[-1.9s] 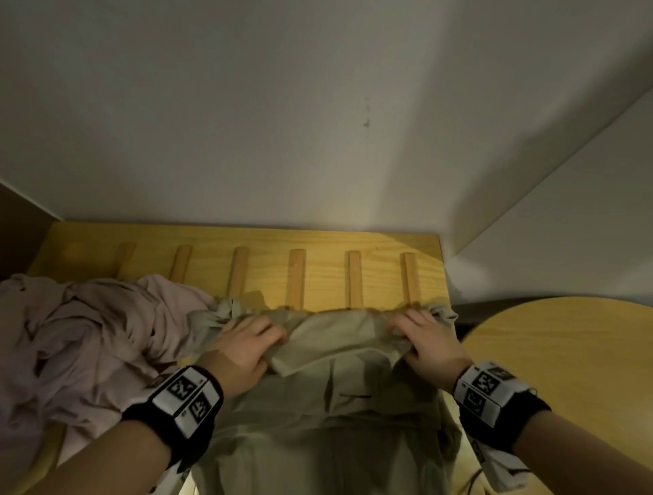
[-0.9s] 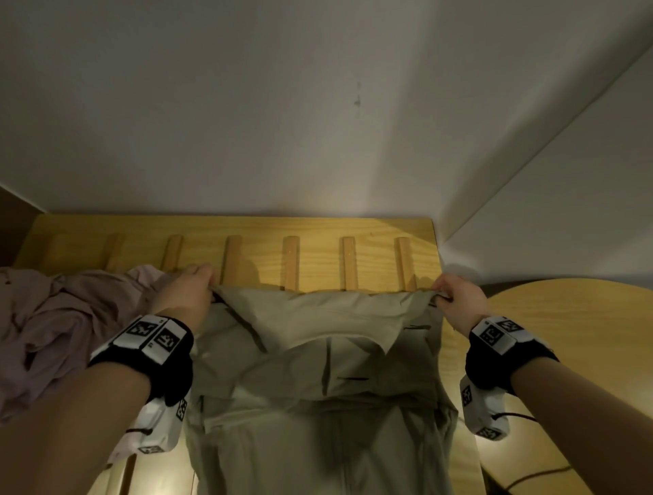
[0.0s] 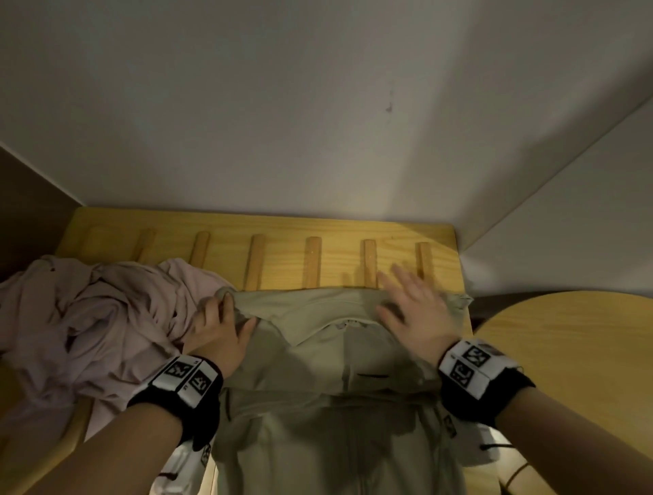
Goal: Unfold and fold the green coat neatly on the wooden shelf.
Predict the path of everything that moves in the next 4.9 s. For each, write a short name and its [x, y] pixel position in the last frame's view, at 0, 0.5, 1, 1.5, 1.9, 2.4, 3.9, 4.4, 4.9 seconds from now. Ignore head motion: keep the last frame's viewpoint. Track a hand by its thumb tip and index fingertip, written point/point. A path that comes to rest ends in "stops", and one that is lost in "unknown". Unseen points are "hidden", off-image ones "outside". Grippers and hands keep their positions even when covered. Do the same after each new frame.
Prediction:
green coat: [342, 398] [330, 409] [304, 415] [329, 404] [341, 398] [354, 407] [361, 407] [350, 375] [352, 375]
left hand: [252, 313]/[227, 288] [229, 369]/[205, 363] [238, 395]/[226, 382] [244, 414]/[231, 350] [261, 429]/[236, 359] [307, 468]/[289, 379] [302, 490]/[297, 435] [285, 414]/[282, 376] [287, 452]/[303, 397]
right hand: [376, 305]/[377, 267] [314, 342]/[320, 332] [262, 329]/[262, 303] [195, 337]/[258, 297] [249, 316]/[255, 316] [285, 309]/[292, 293] [336, 307]/[344, 296] [358, 247]/[376, 235] [325, 300]/[321, 274]

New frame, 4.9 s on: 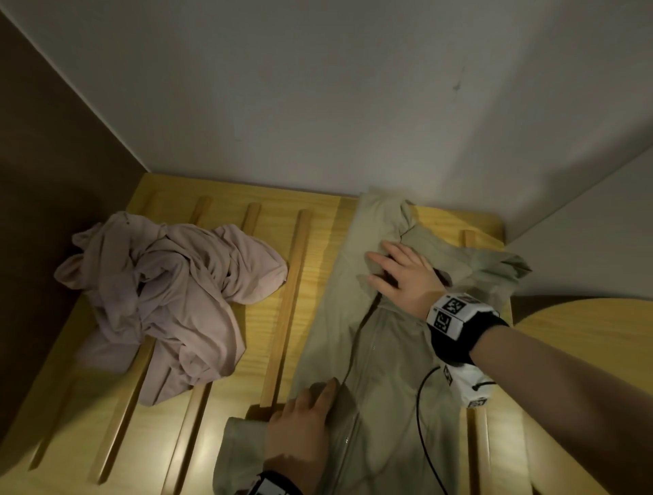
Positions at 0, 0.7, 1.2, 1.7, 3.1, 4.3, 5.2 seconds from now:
green coat: [390, 347] [385, 366] [386, 379] [383, 393] [400, 367] [413, 356] [407, 359]
left hand: [325, 408]/[341, 361] [355, 468]/[330, 405] [346, 486]/[335, 414] outside [350, 299]/[361, 263] [450, 293]/[447, 282] [431, 271]/[419, 280]
right hand: [368, 275]/[365, 250] [368, 294]/[388, 311] [371, 315]/[384, 330] [350, 347]/[367, 348] [472, 309]/[484, 305] [447, 309]/[472, 259] [428, 382]/[436, 357]

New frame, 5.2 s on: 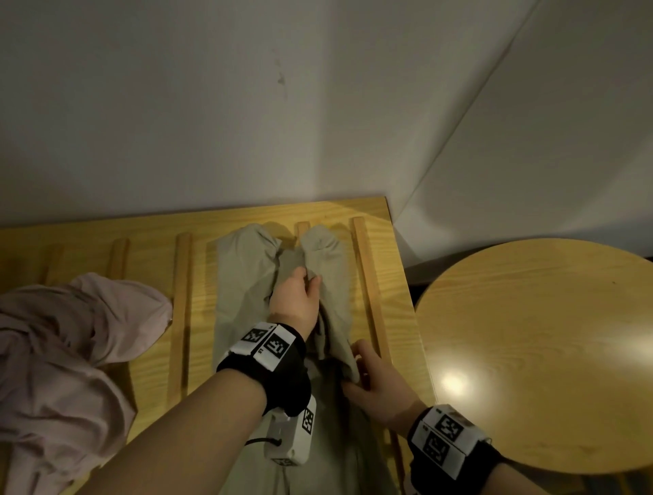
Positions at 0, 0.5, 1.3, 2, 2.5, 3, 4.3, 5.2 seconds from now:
green coat: [311, 367] [292, 378] [284, 394] [279, 411] [278, 444] [274, 446] [272, 446] [275, 432]
left hand: [319, 270]/[312, 282] [312, 313]/[305, 307] [306, 342]/[282, 335] [304, 410]/[296, 411] outside outside outside [306, 478]/[301, 457]
right hand: [336, 384]/[337, 358] [302, 392]/[311, 326] [316, 438]/[306, 412] outside outside outside outside outside

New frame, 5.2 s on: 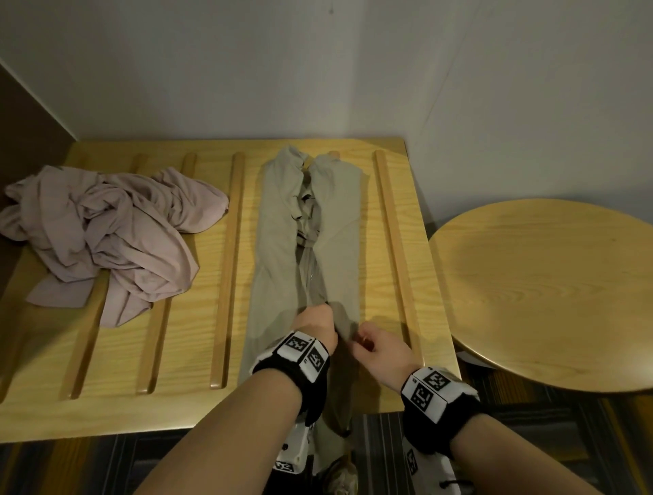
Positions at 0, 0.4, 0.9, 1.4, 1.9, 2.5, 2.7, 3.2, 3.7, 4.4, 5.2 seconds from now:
left hand: [328, 325]/[324, 317] [324, 313]/[330, 322] [338, 299]/[330, 321] [331, 314]/[326, 316] [316, 350]/[317, 352] [310, 355]/[315, 355] [340, 375]/[324, 358] [341, 346]/[330, 344] [345, 407]/[339, 384] [333, 403]/[328, 403] [339, 434]/[334, 411]
right hand: [346, 340]/[355, 345] [355, 314]/[362, 322] [348, 314]/[355, 324] [329, 338]/[353, 325] [317, 385]/[321, 351] [326, 347]/[341, 347] [332, 339]/[343, 348] [346, 299]/[353, 303] [327, 385]/[338, 401] [342, 437]/[346, 441] [330, 491]/[340, 493]

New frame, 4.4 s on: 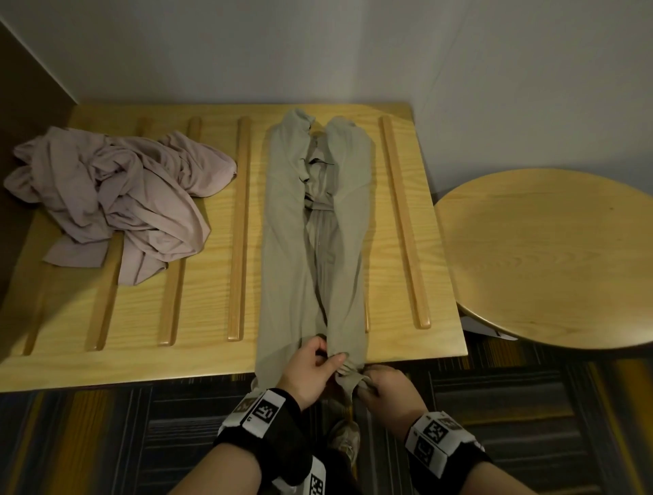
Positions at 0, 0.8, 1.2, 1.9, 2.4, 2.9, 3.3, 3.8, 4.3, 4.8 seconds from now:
green coat: [316, 248] [317, 251] [315, 256] [314, 255] [314, 239] [309, 226] [311, 227] [314, 226] [306, 203] [307, 195]
left hand: [344, 352]/[340, 352] [350, 378]/[345, 360] [332, 384]/[326, 402] [304, 282]/[287, 291] [302, 232]/[282, 232] [314, 226]/[309, 227] [309, 218]/[304, 235] [293, 183]/[267, 178] [288, 160]/[264, 157] [277, 137]/[282, 118]
right hand: [352, 383]/[355, 388] [342, 427]/[351, 430] [341, 320]/[352, 324] [328, 244]/[356, 242] [329, 210]/[348, 204] [309, 201]/[318, 199] [321, 199]/[318, 211] [332, 185]/[358, 184] [317, 158]/[338, 145] [315, 139]/[314, 113]

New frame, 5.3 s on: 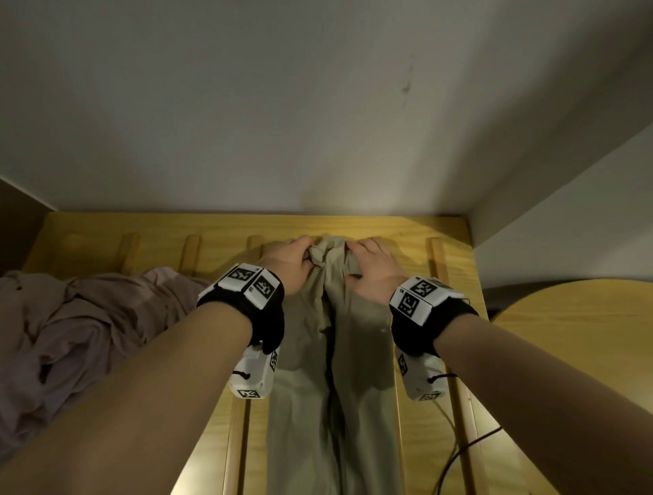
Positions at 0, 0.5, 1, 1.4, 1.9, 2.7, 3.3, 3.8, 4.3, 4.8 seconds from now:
green coat: [334, 362] [334, 362] [333, 365] [332, 367] [330, 371] [331, 377] [332, 363] [332, 368] [340, 363] [321, 416]
left hand: [312, 256]/[310, 248] [322, 252]/[314, 257] [331, 268]/[329, 249] [326, 259]/[326, 255] [334, 257]/[322, 265] [301, 306]/[295, 267] [320, 252]/[304, 214] [362, 328]/[320, 331] [342, 301]/[331, 304] [251, 311]/[288, 339]
right hand: [345, 275]/[346, 238] [331, 264]/[339, 256] [332, 272]/[336, 253] [337, 272]/[343, 258] [340, 266]/[347, 266] [341, 293]/[352, 274] [326, 270]/[337, 206] [327, 244]/[335, 220] [337, 265]/[342, 233] [317, 421]/[313, 376]

